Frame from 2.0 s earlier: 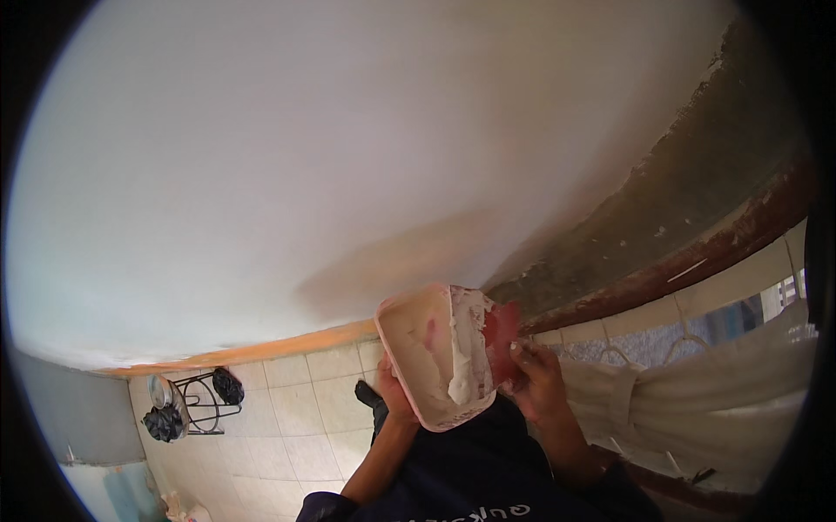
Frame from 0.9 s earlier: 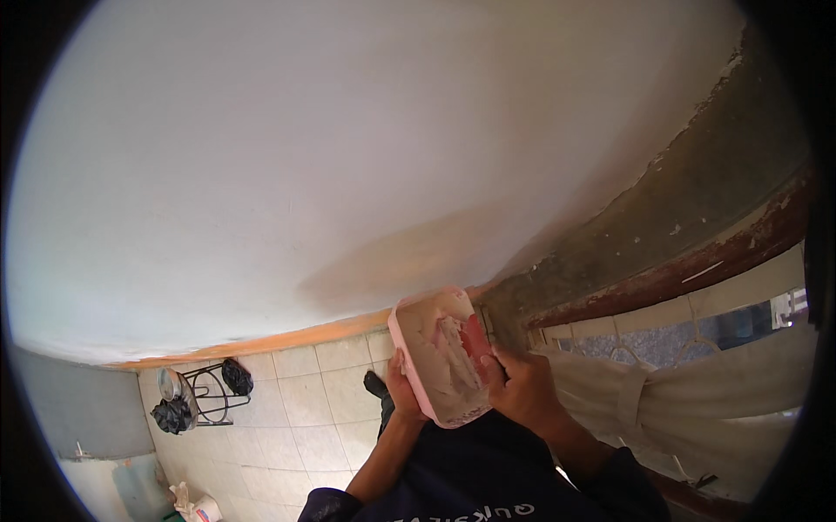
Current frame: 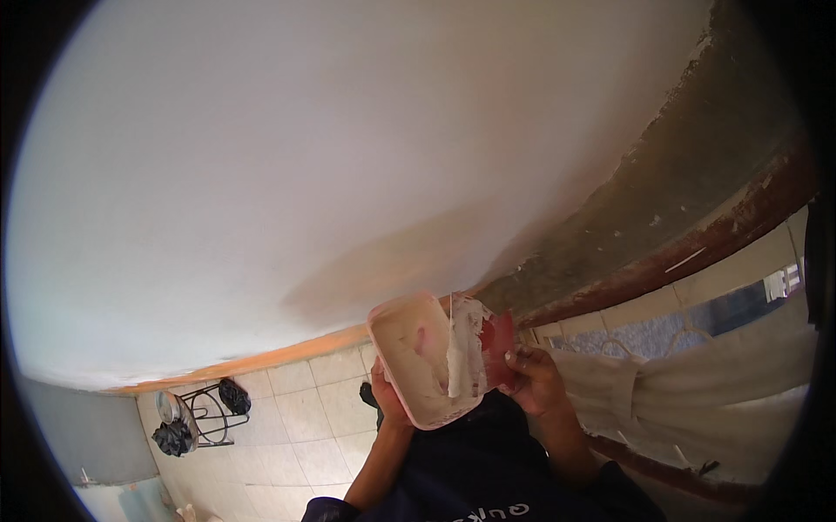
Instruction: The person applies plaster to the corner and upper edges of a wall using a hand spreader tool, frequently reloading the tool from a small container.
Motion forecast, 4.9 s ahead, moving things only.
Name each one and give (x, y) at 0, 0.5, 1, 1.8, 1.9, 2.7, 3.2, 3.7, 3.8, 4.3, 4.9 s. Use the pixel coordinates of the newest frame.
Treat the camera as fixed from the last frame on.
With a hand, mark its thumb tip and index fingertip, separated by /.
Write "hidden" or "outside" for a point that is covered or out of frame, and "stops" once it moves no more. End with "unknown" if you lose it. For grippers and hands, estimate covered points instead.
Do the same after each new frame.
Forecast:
pink rectangular plaster container: (426, 360) (426, 360) (416, 363) (386, 374) (383, 379) (375, 389) (376, 387) (376, 387) (376, 387) (372, 389) (366, 394)
red plaster spreader: (485, 346) (490, 334) (490, 331) (488, 326) (485, 326) (458, 314) (458, 308) (462, 291) (462, 287) (478, 299) (455, 313)
left hand: (381, 352)/(409, 328) (386, 353)/(414, 327) (374, 355)/(405, 331) (352, 371)/(374, 344) (365, 371)/(377, 348) (364, 377)/(378, 367) (353, 382)/(370, 366) (350, 383)/(365, 364) (350, 384)/(366, 364) (345, 385)/(358, 364) (339, 391)/(353, 370)
right hand: (512, 354)/(504, 353) (506, 359)/(516, 328) (507, 356)/(504, 338) (491, 342)/(491, 334) (486, 340)/(486, 333) (458, 321)/(459, 316) (455, 312)/(457, 305) (459, 293)/(463, 287) (462, 288)/(465, 282) (488, 320)/(489, 313) (452, 320)/(455, 313)

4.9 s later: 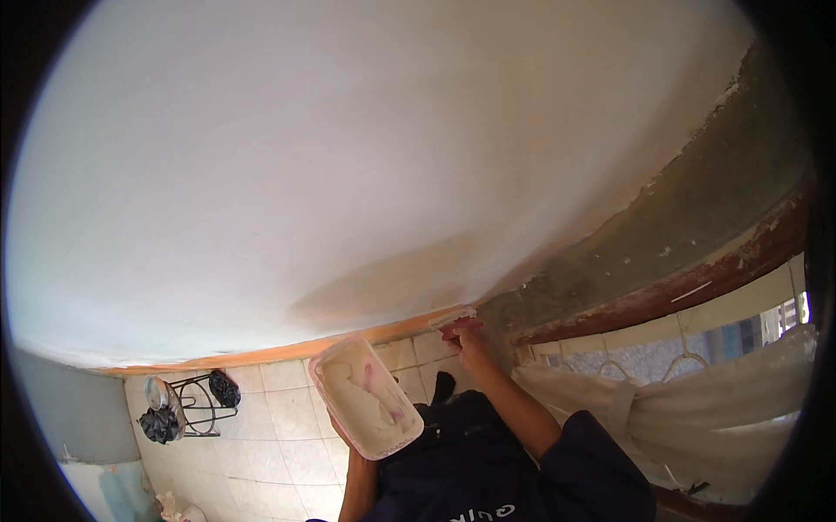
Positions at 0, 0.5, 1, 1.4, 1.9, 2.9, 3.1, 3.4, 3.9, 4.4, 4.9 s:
pink rectangular plaster container: (366, 398) (366, 400) (366, 399) (370, 397) (368, 398) (368, 399) (370, 397) (373, 395) (379, 391) (411, 381) (414, 371)
red plaster spreader: (457, 324) (452, 310) (463, 293) (478, 276) (472, 334) (460, 296) (464, 286) (478, 277) (455, 355) (435, 357) (432, 384)
right hand: (454, 330)/(457, 324) (452, 311)/(452, 308) (463, 289)/(460, 290) (484, 276)/(478, 276) (475, 338)/(475, 333) (460, 293)/(454, 295) (465, 281)/(459, 285) (483, 278)/(474, 280) (486, 376)/(475, 372) (457, 373)/(467, 371) (473, 382)/(473, 372)

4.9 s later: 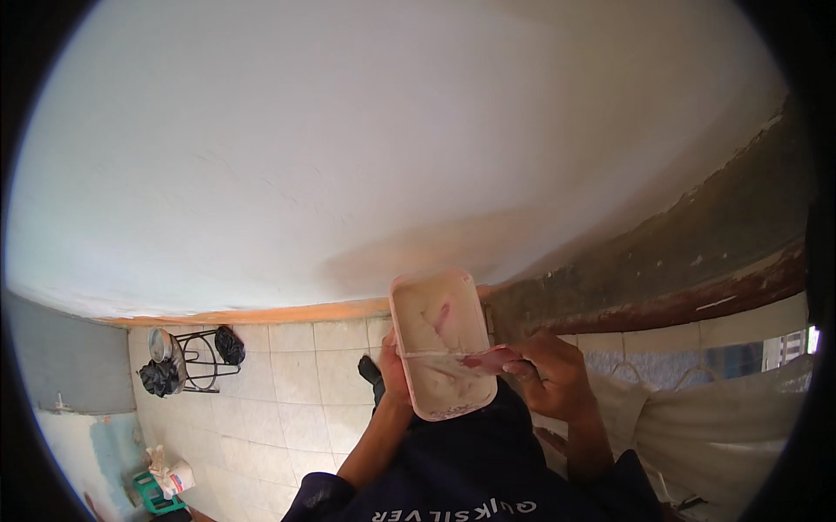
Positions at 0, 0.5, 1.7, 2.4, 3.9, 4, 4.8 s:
pink rectangular plaster container: (443, 345) (444, 344) (459, 353) (449, 348) (341, 374) (346, 372) (338, 375)
red plaster spreader: (470, 358) (485, 326) (462, 339) (460, 353) (579, 285) (581, 284) (633, 259)
left hand: (394, 327)/(428, 302) (396, 329)/(428, 310) (401, 341)/(433, 319) (393, 334)/(425, 314) (295, 364)/(326, 338) (298, 364)/(327, 338) (304, 370)/(327, 341)
right hand: (510, 359)/(512, 349) (513, 334)/(516, 333) (489, 348)/(493, 340) (497, 350)/(489, 345) (584, 309)/(590, 301) (585, 308)/(591, 300) (658, 273)/(658, 260)

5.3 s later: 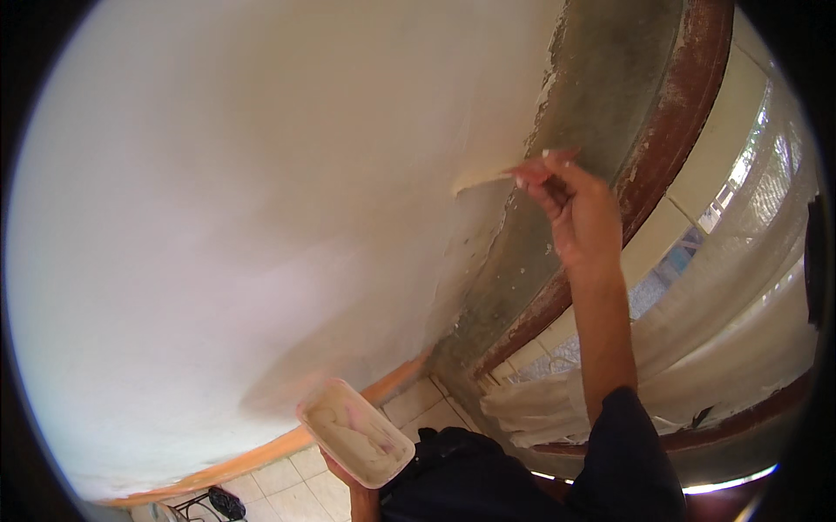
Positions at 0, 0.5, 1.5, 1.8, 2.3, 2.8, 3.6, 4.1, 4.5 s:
red plaster spreader: (512, 174) (550, 16) outside outside (485, 322) (470, 320) (481, 265) (502, 187) (557, 82)
left hand: (319, 441)/(332, 414) (320, 447)/(331, 416) (332, 443)/(349, 415) (328, 444)/(345, 418) (323, 444)/(337, 418) stops
right hand: (554, 158)/(541, 160) outside unknown

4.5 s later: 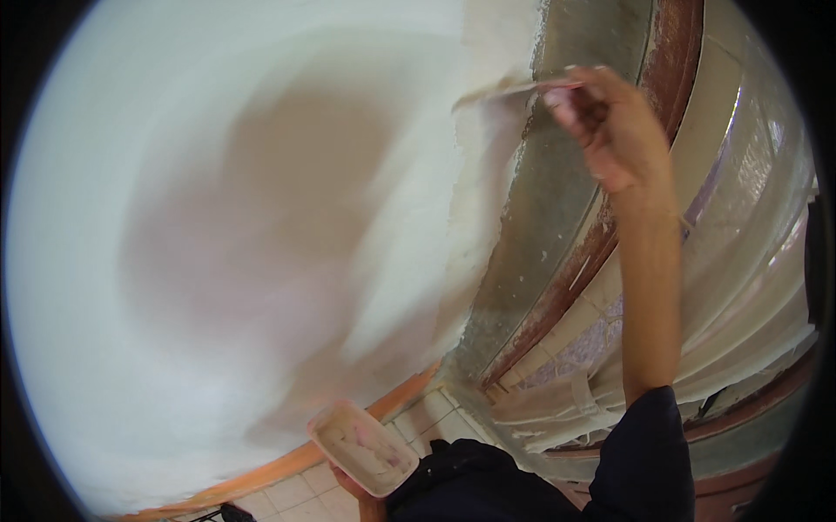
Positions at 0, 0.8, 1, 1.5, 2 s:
red plaster spreader: (520, 91) (483, 327) (478, 319) (476, 334) (473, 327)
right hand: (577, 77)/(562, 79) (495, 329)/(493, 329) (484, 321)/(481, 323) (482, 335)/(480, 336) (481, 327)/(477, 327)

